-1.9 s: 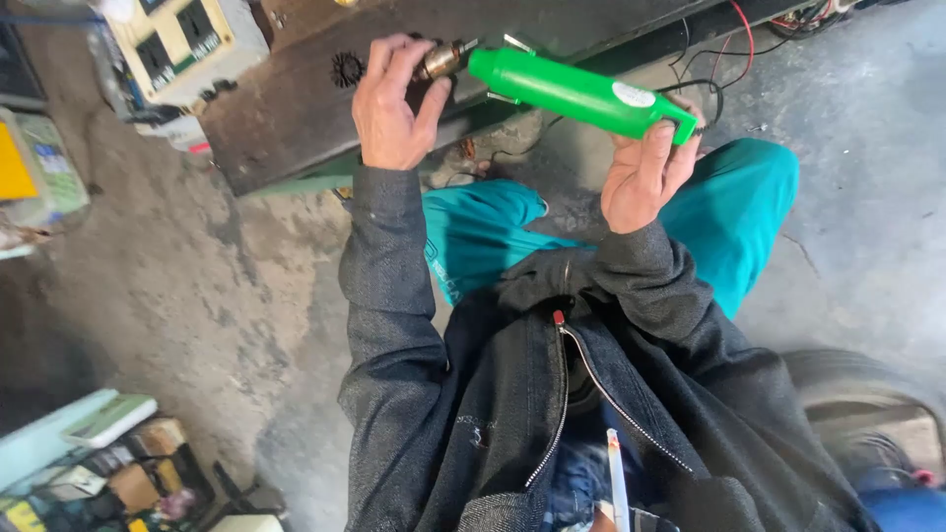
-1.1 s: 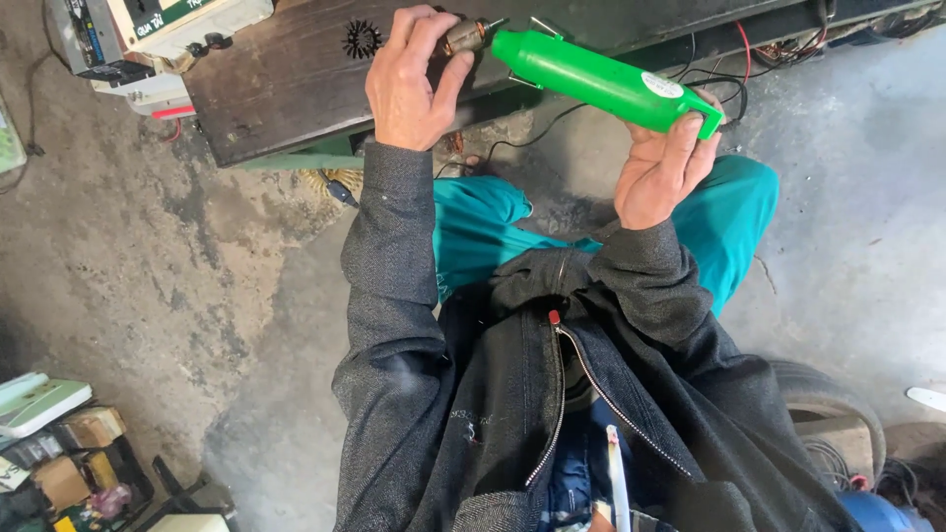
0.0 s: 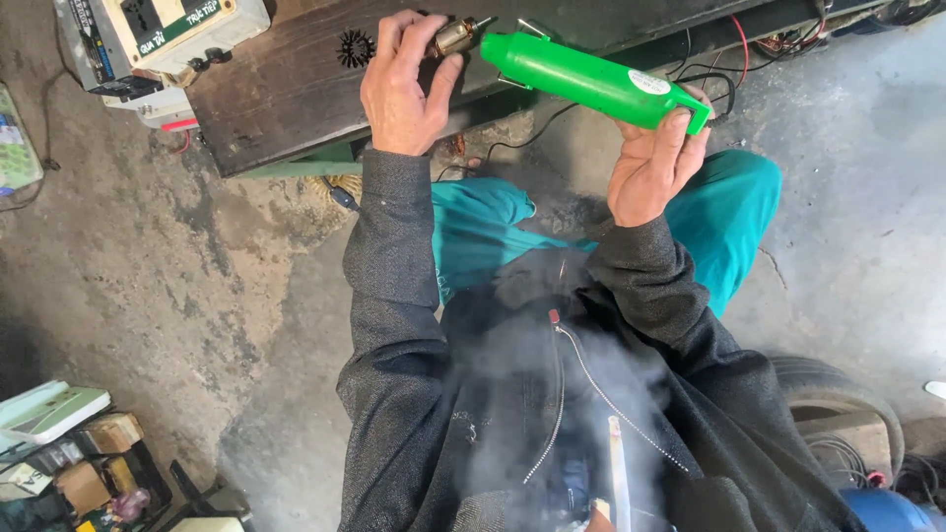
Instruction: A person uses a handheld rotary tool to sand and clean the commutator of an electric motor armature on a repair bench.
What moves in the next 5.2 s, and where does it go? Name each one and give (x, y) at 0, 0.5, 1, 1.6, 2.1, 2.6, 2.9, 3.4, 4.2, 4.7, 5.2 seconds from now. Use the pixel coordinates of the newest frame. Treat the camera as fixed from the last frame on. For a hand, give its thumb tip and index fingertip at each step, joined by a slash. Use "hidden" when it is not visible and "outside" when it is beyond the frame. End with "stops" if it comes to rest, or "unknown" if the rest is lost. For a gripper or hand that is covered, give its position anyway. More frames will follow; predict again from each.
green handheld power tool: (593, 83) (591, 83) (592, 79) (604, 70) (713, 49) (686, 40) (627, 51) (602, 71) (592, 81) (593, 80) (605, 103)
small metal motor armature: (455, 37) (457, 40) (452, 42) (437, 46) (437, 46) (437, 46) (437, 46) (437, 46) (437, 46) (449, 47) (465, 52)
white cigarette: (619, 473) (619, 473) (619, 473) (619, 473) (584, 466) (353, 282) (399, 312) (546, 408) (604, 481) stops
left hand: (455, 55)/(440, 19) (458, 60)/(441, 26) (463, 60)/(433, 10) (492, 443)/(527, 400) outside/(582, 523) (359, 287)/(359, 267) (389, 331)/(390, 329) (429, 512)/(570, 455) (402, 127)/(399, 110) (412, 76)/(409, 65) (436, 90)/(432, 91)
right hand: (683, 119)/(685, 91) (681, 119)/(682, 92) (683, 115)/(685, 89) (702, 107)/(683, 82) (816, 106)/(792, 58) (785, 91)/(758, 52) (723, 90)/(724, 60) (696, 106)/(696, 78) (688, 109)/(686, 83) (685, 108)/(685, 83) (697, 147)/(699, 113)

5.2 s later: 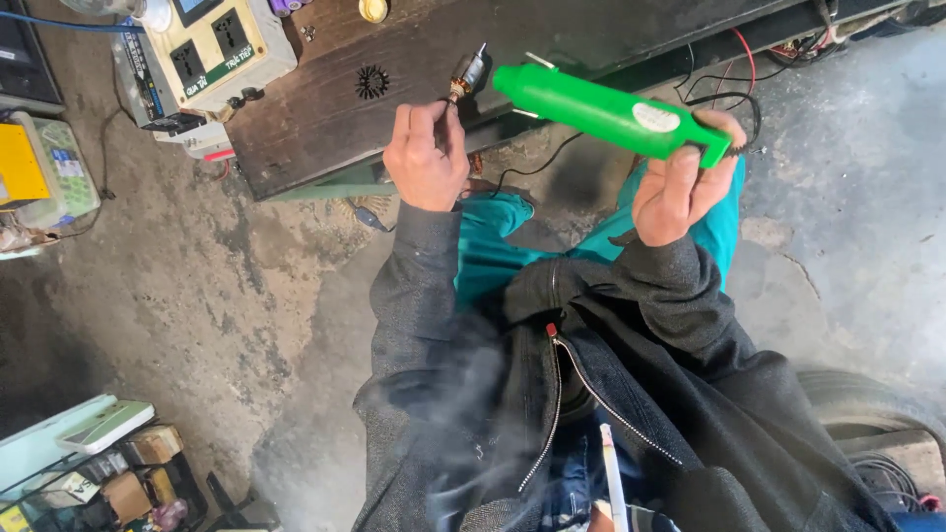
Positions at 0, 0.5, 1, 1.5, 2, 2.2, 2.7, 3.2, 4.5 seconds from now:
green handheld power tool: (606, 114) (588, 147) (588, 152) (594, 157) stops
small metal motor armature: (470, 74) (477, 80) (477, 82) (490, 81) (492, 82) (489, 82) (492, 79) stops
left hand: (449, 109)/(445, 110) (459, 118)/(460, 120) (460, 120)/(463, 116) (466, 121)/(474, 114) (472, 120)/(476, 115) (470, 120)/(473, 118) (469, 120)/(472, 119) (475, 116)/(470, 123) (476, 119)/(474, 126)
right hand: (697, 151)/(698, 118) (642, 189)/(667, 146) (633, 202)/(665, 155) (633, 206)/(671, 156) (637, 208)/(670, 159) (639, 206)/(673, 159) (637, 201)/(671, 157) (640, 210)/(675, 166) (638, 214)/(676, 168)

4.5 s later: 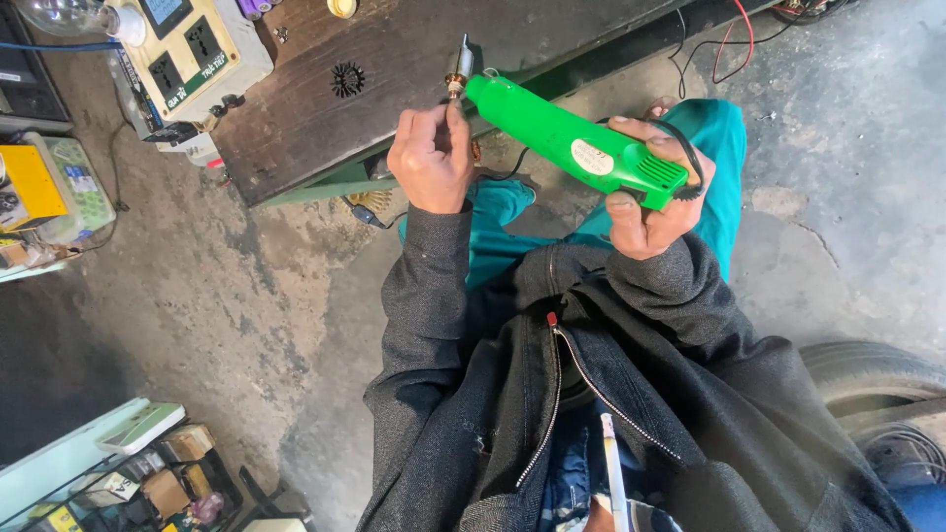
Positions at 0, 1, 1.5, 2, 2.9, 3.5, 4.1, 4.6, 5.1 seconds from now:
green handheld power tool: (571, 140) (572, 141) (574, 139) (578, 135) (599, 116) (613, 105) (633, 108) (627, 108) (622, 113)
small metal motor armature: (460, 66) (462, 67) (462, 69) (463, 68) (464, 76) (474, 75) stops
right hand: (618, 199)/(655, 147) (612, 194)/(646, 146) (617, 193)/(651, 145) (623, 188)/(658, 139) (675, 149)/(694, 111) (679, 151)/(704, 104) (693, 154)/(726, 105) (682, 154)/(711, 107) (675, 158)/(705, 111)

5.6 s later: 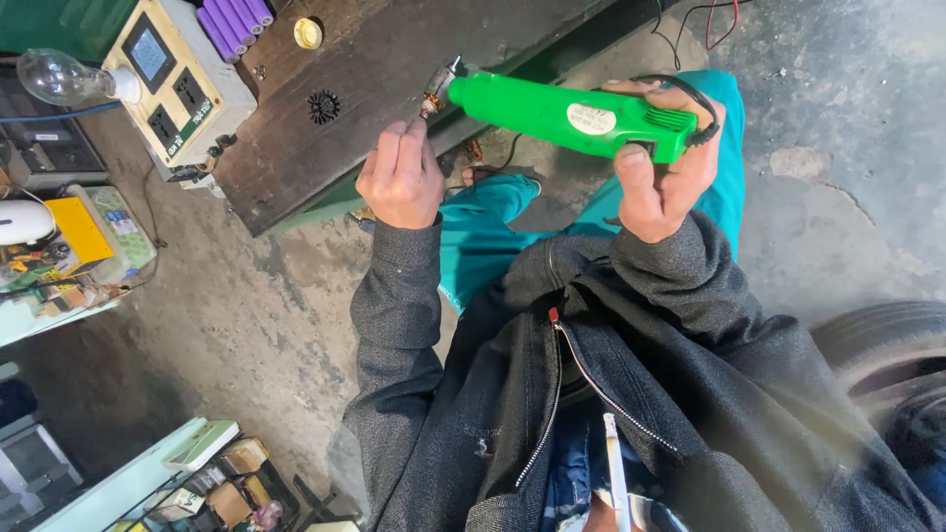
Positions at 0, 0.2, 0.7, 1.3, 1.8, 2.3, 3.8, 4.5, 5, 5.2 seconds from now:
right hand: (634, 150)/(654, 98) (643, 147)/(663, 93) (626, 162)/(648, 110) stops

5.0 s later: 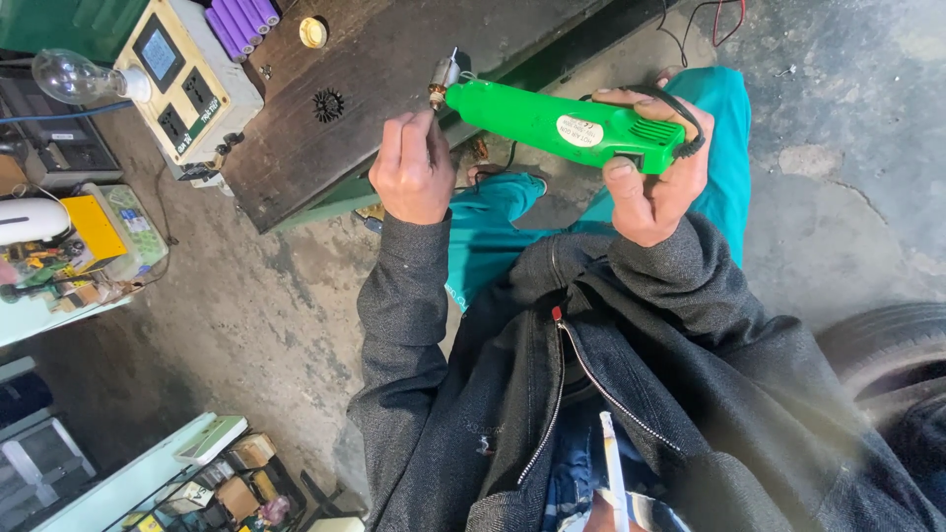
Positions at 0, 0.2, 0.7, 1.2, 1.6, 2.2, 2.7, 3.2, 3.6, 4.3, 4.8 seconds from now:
green handheld power tool: (562, 124) (564, 123) (563, 123) (564, 124) (566, 124) (573, 121) (571, 122) (566, 115) (565, 102) (564, 87) (565, 86)
small metal motor armature: (443, 75) (446, 75) (449, 74) (447, 75) (447, 74) (444, 75) (443, 76) (435, 90) (427, 93) stops
left hand: (424, 116)/(431, 116) (423, 114)/(432, 114) (425, 116)/(437, 114) (427, 116)/(435, 115) (435, 114)/(431, 111) (435, 115)/(431, 115) (430, 109)/(425, 118) (418, 131)/(422, 139) (403, 130)/(420, 146) (406, 137)/(425, 150) (410, 142)/(414, 134)
right hand: (620, 163)/(639, 111) (623, 163)/(642, 110) (622, 163)/(640, 111) (619, 163)/(640, 111) (620, 161)/(641, 109) (629, 160)/(650, 108) (623, 160)/(644, 112) (626, 148)/(641, 99) (639, 116)/(644, 82) (649, 89)/(650, 66) (653, 86)/(653, 64)

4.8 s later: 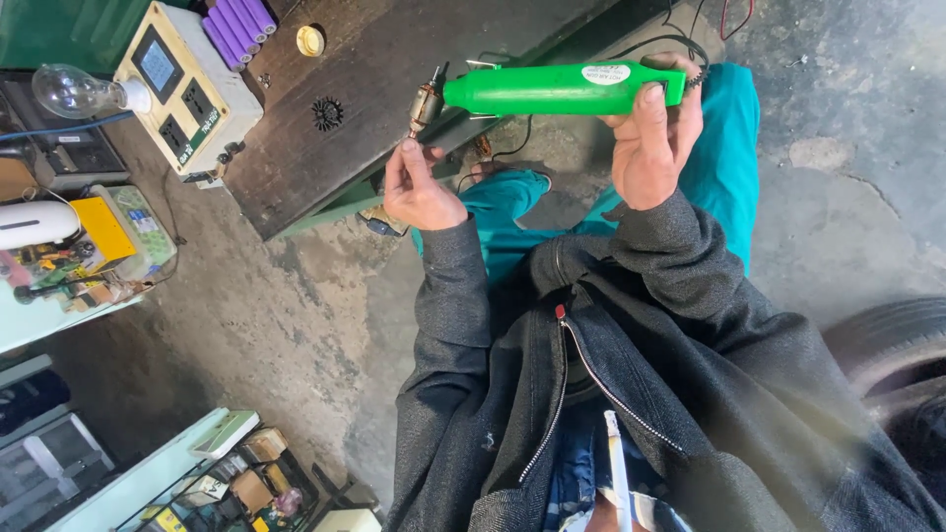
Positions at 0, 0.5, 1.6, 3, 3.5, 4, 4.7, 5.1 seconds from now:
green handheld power tool: (563, 90) (565, 91) (569, 92) (563, 90) (524, 93) (493, 136) (487, 144) (496, 139)
small metal motor armature: (426, 103) (427, 108) (424, 109) (390, 121) (382, 117) (371, 121) (386, 106) (396, 99)
left hand: (408, 147)/(412, 138) (409, 147)/(410, 140) (419, 148)/(417, 140) (410, 159)/(423, 168) (384, 161)/(395, 164) (392, 151)/(414, 166) (404, 147)/(413, 145) (417, 143)/(420, 135)
right hand: (653, 89)/(653, 66) (655, 91)/(657, 65) (669, 89)/(667, 65) (673, 81)/(672, 47) (611, 84)/(611, 61) (562, 144)/(567, 112) (556, 164)/(564, 128) (565, 161)/(572, 126)

